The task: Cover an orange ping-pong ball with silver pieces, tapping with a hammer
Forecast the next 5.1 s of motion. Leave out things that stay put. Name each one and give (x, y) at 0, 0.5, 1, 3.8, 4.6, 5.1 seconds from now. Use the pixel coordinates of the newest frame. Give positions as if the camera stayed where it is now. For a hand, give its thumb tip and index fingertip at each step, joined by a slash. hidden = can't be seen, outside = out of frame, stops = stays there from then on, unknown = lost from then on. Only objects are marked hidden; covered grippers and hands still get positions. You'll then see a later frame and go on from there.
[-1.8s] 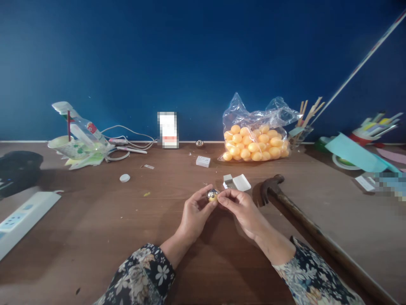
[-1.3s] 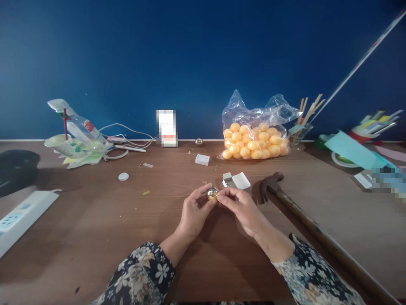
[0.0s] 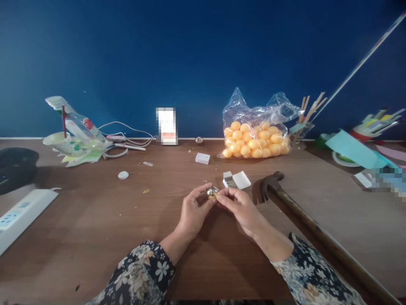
orange ping-pong ball with silver tacks: (213, 194) (213, 194) (214, 196) (210, 196) (214, 199) (212, 202)
claw hammer with wooden handle: (311, 228) (311, 228) (311, 228) hidden (272, 232) (260, 236)
left hand: (217, 199)/(211, 185) (218, 200)/(211, 187) (218, 202)/(213, 189) (218, 204)/(211, 186) (221, 208)/(215, 189) (220, 207)/(214, 189)

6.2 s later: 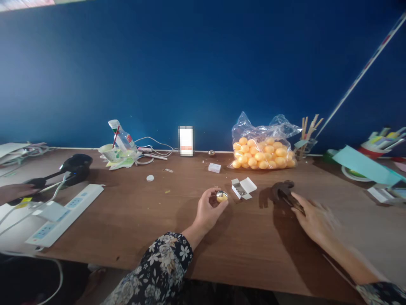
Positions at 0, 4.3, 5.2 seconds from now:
claw hammer with wooden handle: (301, 212) (322, 218) (322, 218)
left hand: (227, 202)/(221, 191) (217, 199)/(215, 188) (215, 201)/(216, 192)
right hand: (296, 206)/(292, 195) (195, 251)/(188, 241) (222, 197)/(220, 193)

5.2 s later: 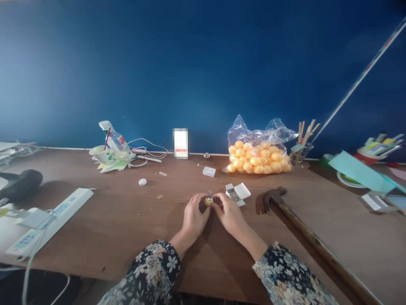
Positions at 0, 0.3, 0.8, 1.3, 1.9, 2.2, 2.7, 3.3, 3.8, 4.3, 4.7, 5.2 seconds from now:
orange ping-pong ball with silver tacks: (209, 201) (208, 201) (207, 200) (206, 196) (206, 192) (206, 192) (211, 188) stops
left hand: (207, 207)/(208, 198) (207, 207)/(209, 200) (205, 208)/(207, 194) (205, 202)/(207, 192) (204, 197)/(206, 187) stops
right hand: (214, 203)/(212, 199) (213, 203)/(211, 199) (213, 203)/(212, 198) (213, 200)/(211, 194) (213, 198)/(210, 190) (213, 197)/(211, 190) (249, 183)/(246, 180) (234, 189)/(233, 195) (234, 190)/(233, 195) (237, 188)/(236, 191) (230, 189)/(231, 194) (214, 189)/(214, 194)

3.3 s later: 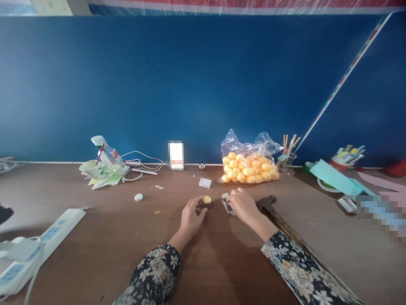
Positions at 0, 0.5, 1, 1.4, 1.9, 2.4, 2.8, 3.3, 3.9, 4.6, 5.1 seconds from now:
left hand: (203, 209)/(203, 198) (204, 211)/(204, 200) (204, 212)/(204, 200) (204, 212)/(204, 200) (205, 212)/(204, 200) (208, 214)/(205, 200) (208, 208)/(206, 197) (214, 207)/(209, 197) (211, 202)/(208, 193) (215, 205)/(212, 196) (214, 205)/(212, 196)
right hand: (231, 201)/(231, 207) (231, 202)/(230, 206) (234, 199)/(233, 203) (228, 202)/(229, 206) (213, 204)/(213, 208) (222, 203)/(218, 203) (224, 202)/(219, 202) (220, 204)/(219, 205) stops

